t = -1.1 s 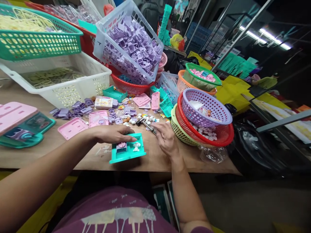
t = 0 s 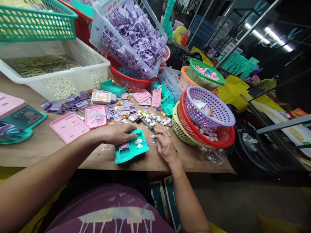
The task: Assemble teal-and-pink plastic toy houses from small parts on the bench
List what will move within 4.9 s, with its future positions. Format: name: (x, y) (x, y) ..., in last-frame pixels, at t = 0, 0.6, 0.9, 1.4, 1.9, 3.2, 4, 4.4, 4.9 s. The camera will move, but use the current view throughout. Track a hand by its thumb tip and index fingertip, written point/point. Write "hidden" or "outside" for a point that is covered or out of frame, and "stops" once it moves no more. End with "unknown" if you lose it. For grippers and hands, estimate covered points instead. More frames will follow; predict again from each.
teal toy house body: (131, 147) (128, 147) (129, 148) (132, 148) (132, 151) (127, 130) (100, 127) (99, 129) hidden
clear plastic window piece: (154, 142) (150, 145) (153, 145) (152, 136) (145, 135) hidden hidden hidden hidden
left hand: (138, 136)/(135, 135) (140, 135)/(133, 140) (140, 136)/(134, 138) (137, 134)/(135, 136) (139, 135)/(136, 140) (125, 142)/(124, 145) (84, 146)/(97, 141) (63, 72)/(65, 70) (61, 74)/(56, 74)
right hand: (158, 139)/(153, 137) (150, 149)/(150, 139) (156, 139)/(157, 142) (151, 133)/(150, 131) (147, 136)/(143, 134) (128, 145)/(129, 138) unknown

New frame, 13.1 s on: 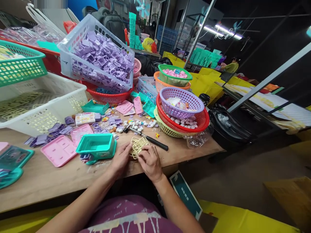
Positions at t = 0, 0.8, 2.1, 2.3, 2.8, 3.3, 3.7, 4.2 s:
pale yellow plastic parts frames: (139, 146) (138, 151) (135, 146) (134, 145) (136, 152) (134, 151) (131, 153) (112, 126)
left hand: (136, 143)/(139, 143) (134, 141)/(139, 142) (134, 140)/(135, 140) (133, 139)/(136, 143) (136, 158)/(138, 152) (132, 158)/(135, 153) (123, 165)/(132, 149) (87, 122)/(87, 117)
right hand: (138, 156)/(138, 156) (146, 151)/(148, 150) (142, 137)/(139, 138) (142, 137)/(139, 139) (145, 137)/(141, 144) (133, 157)/(130, 149) (131, 156)/(128, 154) (111, 127)/(112, 128)

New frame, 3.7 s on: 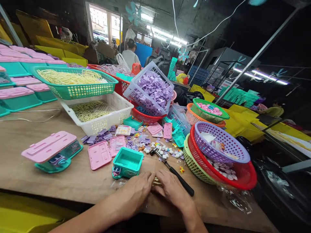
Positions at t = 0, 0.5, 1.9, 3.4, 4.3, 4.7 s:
pale yellow plastic parts frames: (156, 182) (147, 146) (132, 136) (175, 133) (158, 133) (155, 135)
left hand: (146, 193)/(159, 178) (125, 133)/(126, 129) (128, 137)/(132, 134) (159, 131)/(153, 131) (155, 127)/(154, 127) (158, 129)/(152, 131)
right hand: (155, 184)/(153, 181) (146, 147)/(147, 147) (134, 138)/(132, 137) (173, 130)/(173, 129) (156, 137)/(156, 133) (154, 137)/(152, 132)

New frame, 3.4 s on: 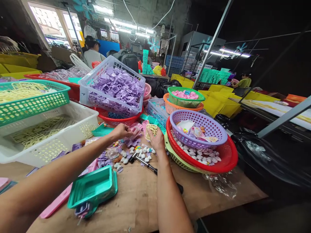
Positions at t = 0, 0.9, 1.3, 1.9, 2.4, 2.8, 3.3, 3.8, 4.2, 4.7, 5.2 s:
teal toy house body: (93, 190) (93, 190) (93, 190) (93, 190) (113, 191) (118, 190) (118, 190) (118, 190) (112, 204) (117, 201) (122, 199)
pale yellow plastic parts frames: (152, 131) (130, 139) (125, 142) (106, 169) (118, 183) (128, 166) (121, 159) (76, 213) (88, 210) (91, 217) (92, 213)
left hand: (136, 134)/(129, 136) (128, 131)/(126, 132) (131, 133)/(124, 137) (78, 163)/(86, 156) (105, 186)/(111, 174) (116, 145)/(116, 147) (118, 164)/(123, 164) (106, 193)/(111, 187) (107, 186)/(113, 170) (105, 187)/(115, 175) (106, 187)/(116, 176)
right hand: (148, 129)/(150, 128) (129, 144)/(130, 138) (127, 144)/(124, 139) (127, 167)/(121, 156) (138, 177)/(131, 175) (140, 165)/(136, 162) (131, 153)/(132, 149) (107, 191)/(110, 170) (113, 192)/(115, 183) (117, 198)/(117, 184) (122, 191)/(125, 191)

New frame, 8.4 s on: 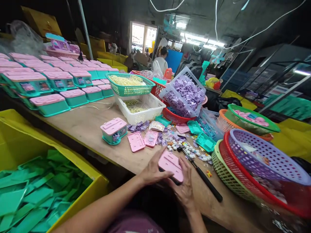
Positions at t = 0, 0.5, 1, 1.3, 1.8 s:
teal toy house body: (168, 177) (114, 145) (123, 120) stops
pink roof lid: (172, 166) (107, 133) (118, 112) stops
empty teal toy house body: (205, 143) (205, 143) (205, 143) (209, 141) (188, 155)
left hand: (171, 173)/(166, 147) (119, 135)/(119, 125) (150, 123)/(149, 124) (172, 126)/(168, 125) (171, 122)/(168, 120)
right hand: (167, 178)/(178, 159) (112, 147)/(122, 128) (174, 134)/(177, 131) (198, 136)/(199, 135) (196, 161)/(193, 158)

